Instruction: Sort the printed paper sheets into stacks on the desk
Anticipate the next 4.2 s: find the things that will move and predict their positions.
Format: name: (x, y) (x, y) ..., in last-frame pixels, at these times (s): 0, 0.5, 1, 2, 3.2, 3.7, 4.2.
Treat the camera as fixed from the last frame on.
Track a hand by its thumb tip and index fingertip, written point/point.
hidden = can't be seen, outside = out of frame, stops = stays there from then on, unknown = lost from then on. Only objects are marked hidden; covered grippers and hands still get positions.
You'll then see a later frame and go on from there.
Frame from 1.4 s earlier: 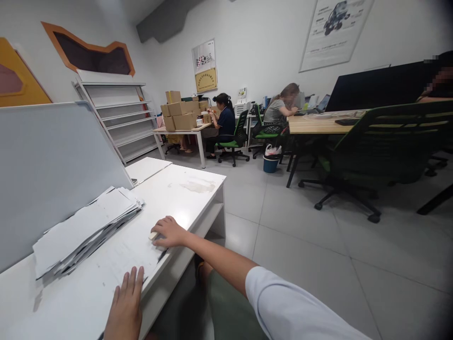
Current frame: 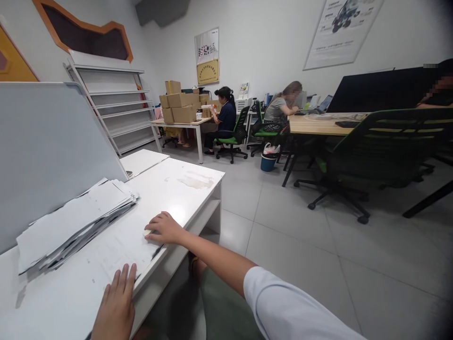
cream stapler: (153, 234) (156, 237) (161, 223) hidden hidden hidden (167, 224)
faintly printed sheet with black edge marks: (120, 257) (119, 258) (116, 260) (88, 210) (83, 220) stops
left hand: (123, 297)/(134, 268) (124, 296)/(134, 269) (123, 299)/(134, 265) (103, 223)/(104, 216) unknown
right hand: (144, 239)/(145, 231) (145, 239)/(143, 232) (143, 241)/(146, 233) (153, 222)/(157, 221) (154, 222)/(158, 219) (154, 222)/(158, 218) (160, 226)/(164, 223)

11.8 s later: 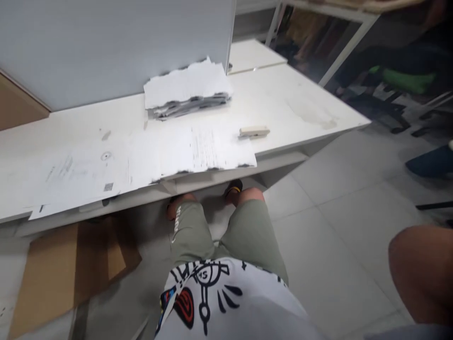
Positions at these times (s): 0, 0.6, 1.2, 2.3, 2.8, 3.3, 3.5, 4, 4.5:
cream stapler: (254, 132) (254, 132) (246, 124) (250, 133) stops
faintly printed sheet with black edge marks: (205, 149) (205, 149) (191, 151) (168, 15) (185, 80) (184, 86) stops
printed sheet with round seal and QR code: (81, 175) (81, 175) (81, 175) (81, 175) (81, 175) (81, 175) (74, 184) (72, 181) (79, 180)

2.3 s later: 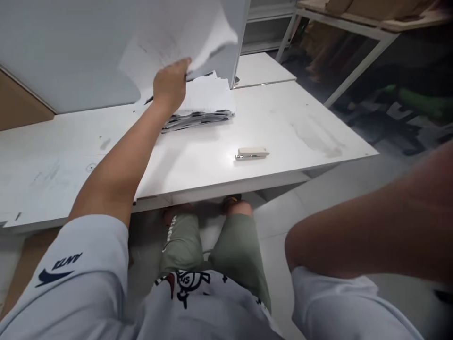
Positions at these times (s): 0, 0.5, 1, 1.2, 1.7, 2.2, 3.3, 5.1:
faintly printed sheet with black edge marks: (177, 42) (191, 99) (189, 105) stops
printed sheet with round seal and QR code: (57, 179) (57, 179) (57, 179) (72, 198) (71, 193) (77, 193) (189, 161) hidden
left hand: (184, 79)/(189, 63) (199, 113)/(197, 85) (146, 155)/(146, 139) (126, 208)/(120, 187) (101, 205)/(102, 195) (112, 204)/(114, 188) (222, 184)/(225, 169) unknown

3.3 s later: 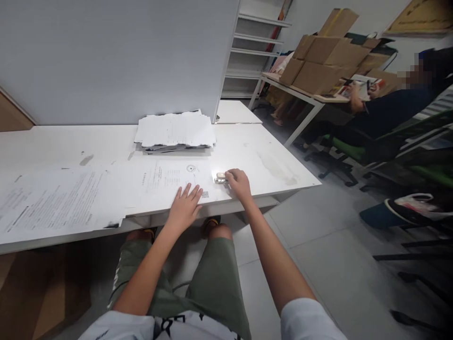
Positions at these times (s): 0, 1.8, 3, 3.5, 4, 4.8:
printed sheet with round seal and QR code: (173, 181) hidden (175, 131) stops
printed sheet with dense text: (53, 201) (53, 201) (53, 201) (53, 201) (53, 201) (38, 207)

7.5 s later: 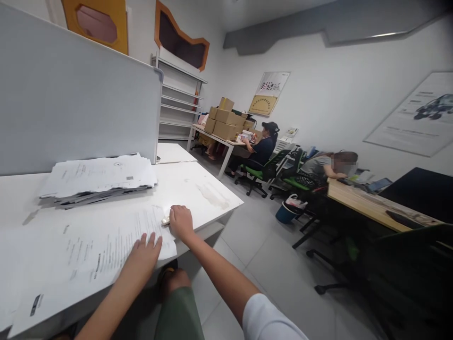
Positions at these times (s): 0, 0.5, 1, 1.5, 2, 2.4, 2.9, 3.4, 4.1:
printed sheet with dense text: (99, 253) (72, 122) (94, 177) (93, 176) (93, 174) (98, 174) stops
left hand: (144, 255)/(159, 236) (58, 130)/(53, 105) (126, 184)/(131, 176) (128, 187)/(128, 177) (131, 183)/(129, 173) (133, 200)/(137, 188) (129, 203)/(131, 193) (129, 199)/(130, 189) (128, 196)/(129, 186)

